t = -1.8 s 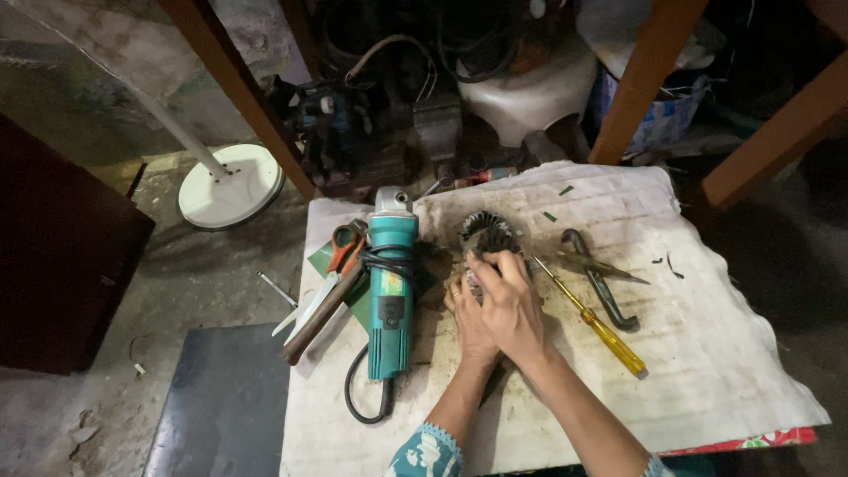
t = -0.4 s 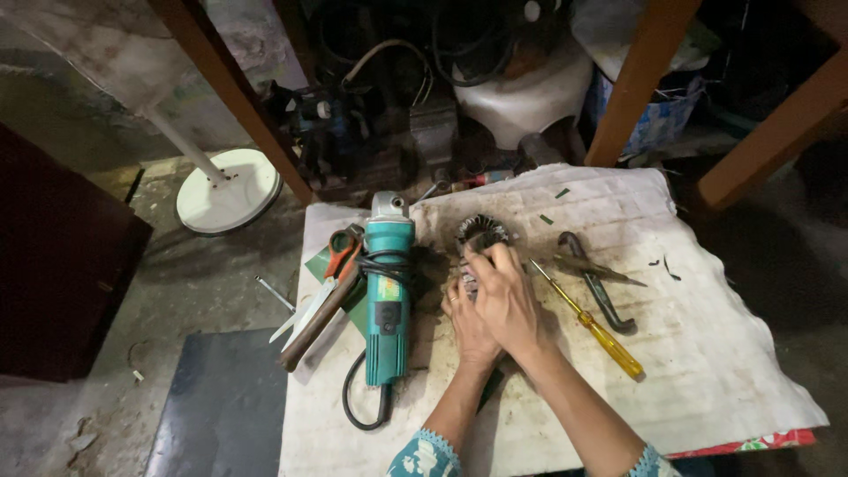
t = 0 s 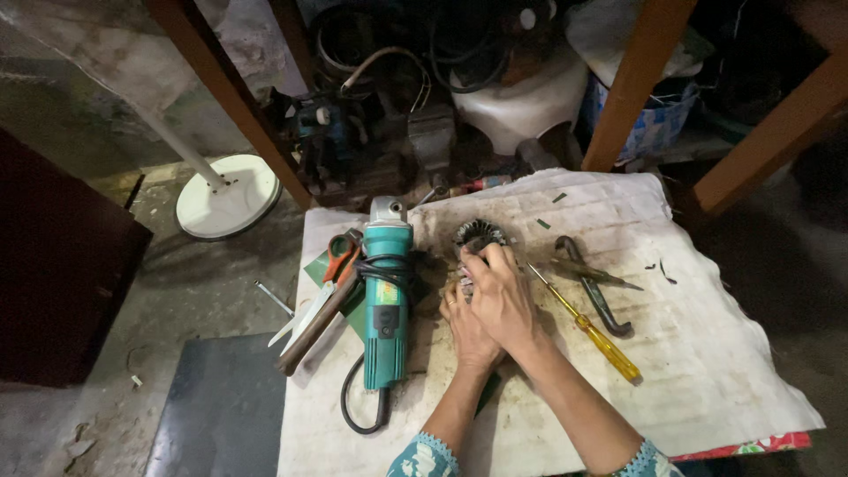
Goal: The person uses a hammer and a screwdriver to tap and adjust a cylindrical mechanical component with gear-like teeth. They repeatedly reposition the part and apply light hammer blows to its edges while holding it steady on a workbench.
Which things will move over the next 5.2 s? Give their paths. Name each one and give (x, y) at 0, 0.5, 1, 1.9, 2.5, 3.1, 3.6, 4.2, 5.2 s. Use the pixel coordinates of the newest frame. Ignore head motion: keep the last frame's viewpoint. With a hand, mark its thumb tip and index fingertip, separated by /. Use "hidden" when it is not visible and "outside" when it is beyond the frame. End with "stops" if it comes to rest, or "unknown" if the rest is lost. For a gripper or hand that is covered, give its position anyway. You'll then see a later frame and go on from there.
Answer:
left hand: (510, 309)/(480, 277) (511, 308)/(480, 275) (505, 308)/(480, 279) (502, 301)/(468, 274) (507, 298)/(461, 274) (518, 310)/(480, 269) (501, 302)/(463, 274) (500, 305)/(462, 279) (505, 310)/(482, 277)
right hand: (476, 273)/(464, 249) (473, 273)/(464, 251) (478, 279)/(464, 256) (485, 296)/(469, 273) (498, 295)/(485, 273) (482, 264)/(474, 254) (465, 255)/(459, 245) (463, 268)/(456, 260) (471, 286)/(462, 271)

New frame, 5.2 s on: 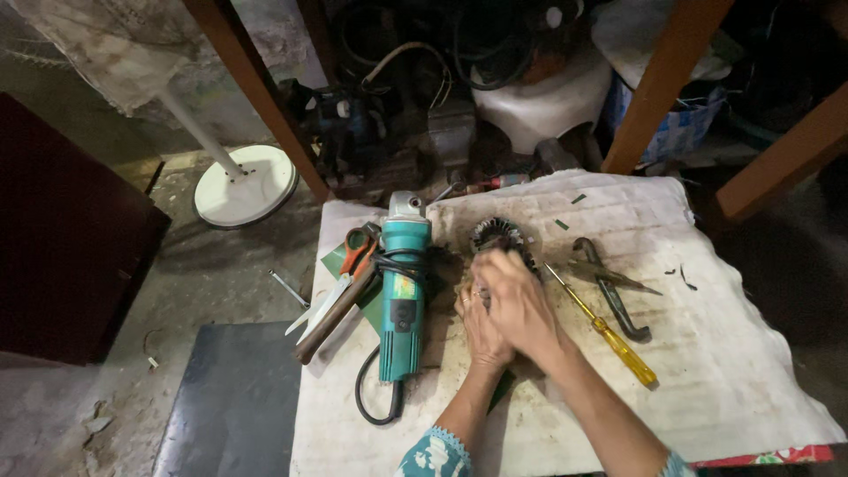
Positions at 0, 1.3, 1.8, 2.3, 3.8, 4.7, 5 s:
toothed cylindrical metal stator with shaft: (496, 276) (516, 292) (515, 295) (517, 300) (534, 281) (503, 279) (505, 282)
left hand: (517, 310)/(495, 277) (507, 291)/(508, 248) (489, 296)/(510, 269) (482, 291)/(505, 262) (556, 328)/(515, 239) (546, 313)/(469, 245) (548, 315)/(471, 251)
right hand: (485, 284)/(477, 270) (583, 279)/(592, 263) (576, 273)/(594, 262) (554, 280)/(571, 264) (537, 298)/(567, 263) (552, 304)/(563, 267) (563, 283)/(569, 262)

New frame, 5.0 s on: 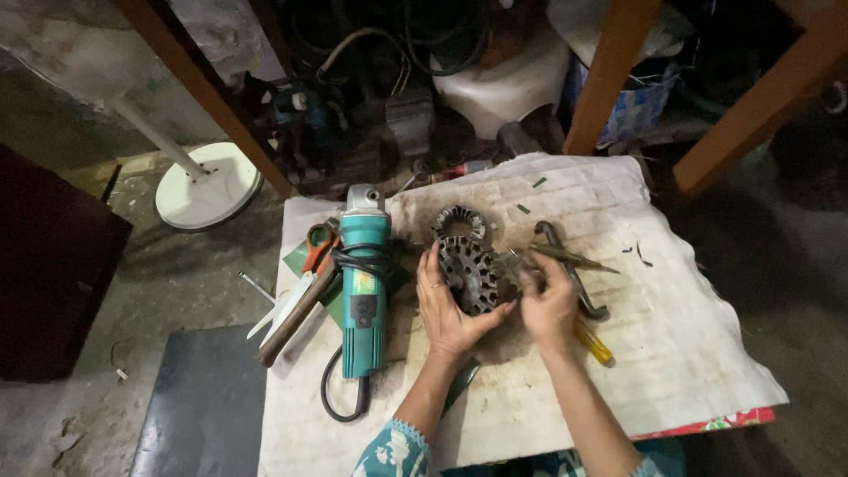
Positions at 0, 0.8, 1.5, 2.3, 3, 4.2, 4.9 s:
right hand: (528, 272)/(533, 251) (494, 255)/(495, 242) (494, 259)/(491, 249) (486, 247)/(483, 238) (496, 270)/(496, 261) (487, 251)/(485, 246) (485, 239)/(485, 236)

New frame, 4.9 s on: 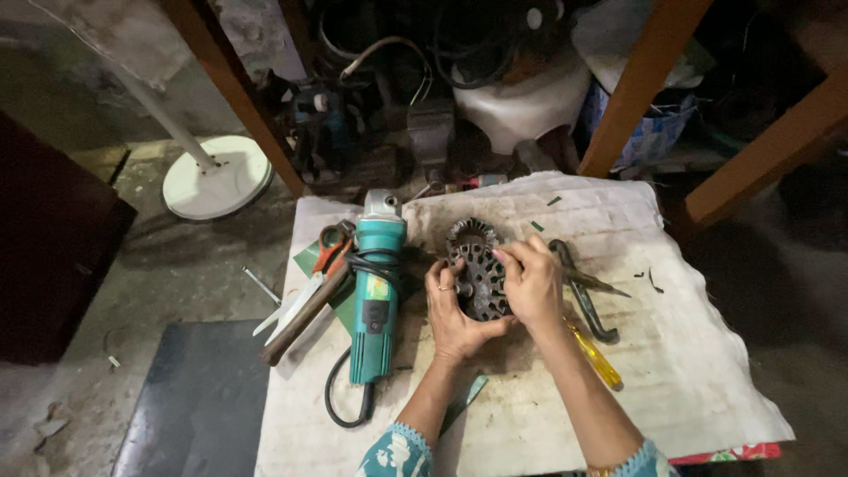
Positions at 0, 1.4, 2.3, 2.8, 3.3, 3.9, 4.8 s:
left hand: (513, 318)/(459, 262) (515, 316)/(457, 262) (516, 317)/(457, 262) (513, 315)/(457, 262) (512, 317)/(458, 265) (512, 315)/(459, 265) (492, 300)/(440, 251)
right hand: (500, 251)/(500, 248) (516, 265)/(517, 254) (521, 275)/(513, 262) (512, 292)/(512, 274) (516, 299)/(508, 280) (518, 289)/(511, 271) (544, 298)/(539, 275)

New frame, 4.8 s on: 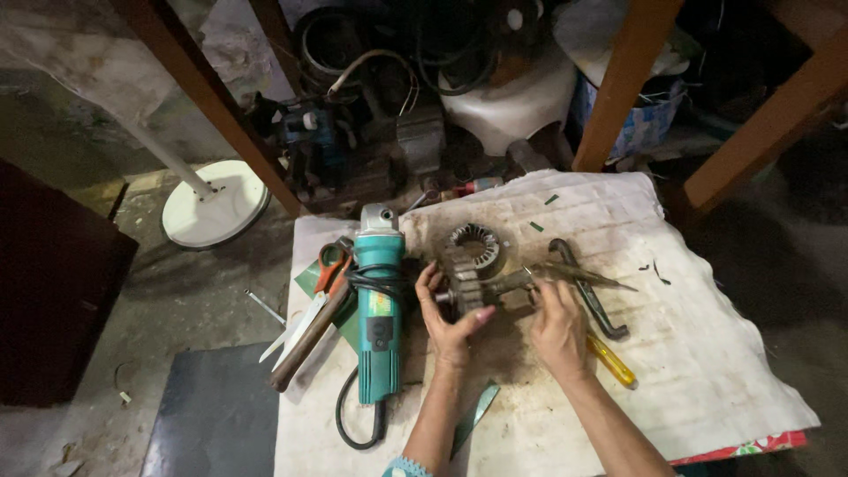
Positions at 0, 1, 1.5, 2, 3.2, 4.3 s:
dark metal bar with hooked ends: (583, 290) (583, 290) (583, 290) (579, 278) (583, 281) (547, 285)
small olive-handled screwdriver: (590, 277) (590, 277) (590, 277) (558, 276) (541, 291) (541, 291)
left hand: (491, 309)/(434, 261) (502, 326)/(461, 260) stops
right hand: (545, 301)/(538, 278) (550, 304)/(534, 273) (543, 290)/(539, 274) (573, 289)/(582, 270) (574, 273)/(579, 268) (547, 298)/(556, 278)

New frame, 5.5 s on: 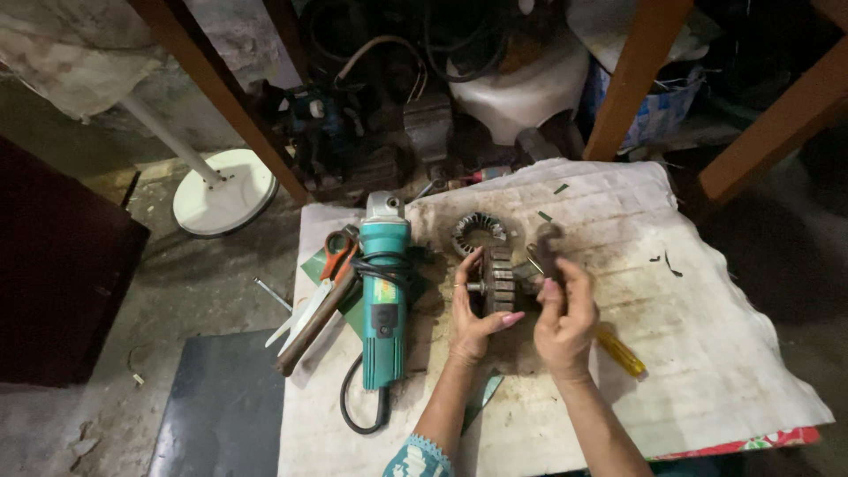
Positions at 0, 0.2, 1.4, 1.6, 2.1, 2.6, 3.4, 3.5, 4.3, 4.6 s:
dark metal bar with hooked ends: (547, 272) (558, 271) (570, 265) (518, 274) (630, 262) (615, 277) (587, 254) (548, 245) (497, 218) (491, 237)
right hand: (552, 279)/(559, 260) (554, 278)/(563, 263) (569, 276)/(578, 259) (527, 285)/(529, 270) (626, 261)/(628, 245) (606, 271)/(614, 255) (576, 255)/(579, 235) (550, 253)/(551, 233) (489, 240)/(482, 236) (490, 255)/(477, 253)

